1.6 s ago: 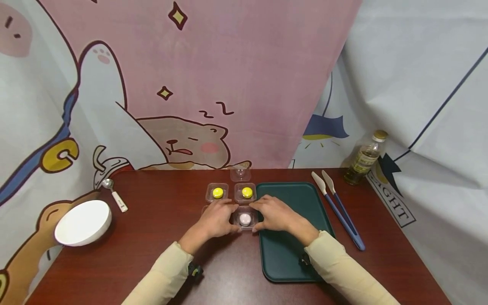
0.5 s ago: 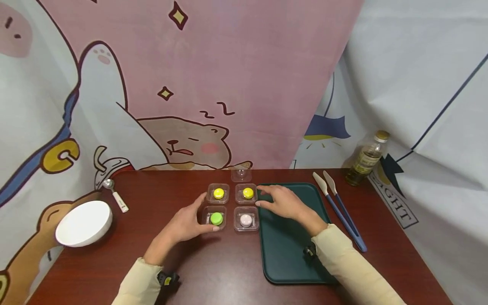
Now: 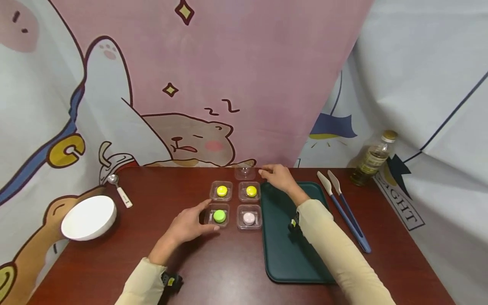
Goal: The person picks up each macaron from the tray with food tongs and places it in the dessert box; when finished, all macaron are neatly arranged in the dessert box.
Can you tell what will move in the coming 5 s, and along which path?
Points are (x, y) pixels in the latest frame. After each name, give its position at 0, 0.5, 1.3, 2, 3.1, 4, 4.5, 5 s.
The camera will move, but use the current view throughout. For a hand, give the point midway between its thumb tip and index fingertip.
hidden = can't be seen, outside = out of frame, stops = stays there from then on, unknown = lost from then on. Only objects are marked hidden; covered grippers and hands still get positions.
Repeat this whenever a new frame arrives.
clear plastic dessert box lid: (245, 172) (245, 172) (244, 172) (244, 168) (249, 177) (237, 193) (232, 191) (224, 192)
left hand: (219, 214) (219, 214) (219, 215) (219, 215) (219, 215) (217, 214) (213, 196) (223, 195)
right hand: (265, 170) (262, 167) (258, 174) (259, 168) (264, 177) (251, 193) (247, 191) (242, 190)

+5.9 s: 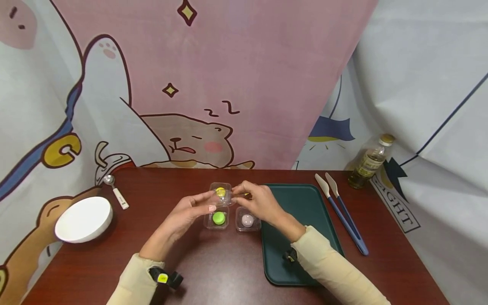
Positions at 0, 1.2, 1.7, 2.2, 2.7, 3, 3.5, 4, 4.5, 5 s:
clear plastic dessert box lid: (221, 197) (218, 206) (217, 213) stops
left hand: (221, 200) (219, 203) (216, 212) (215, 213) stops
right hand: (238, 197) (233, 205) (228, 213) (226, 216) (228, 218) stops

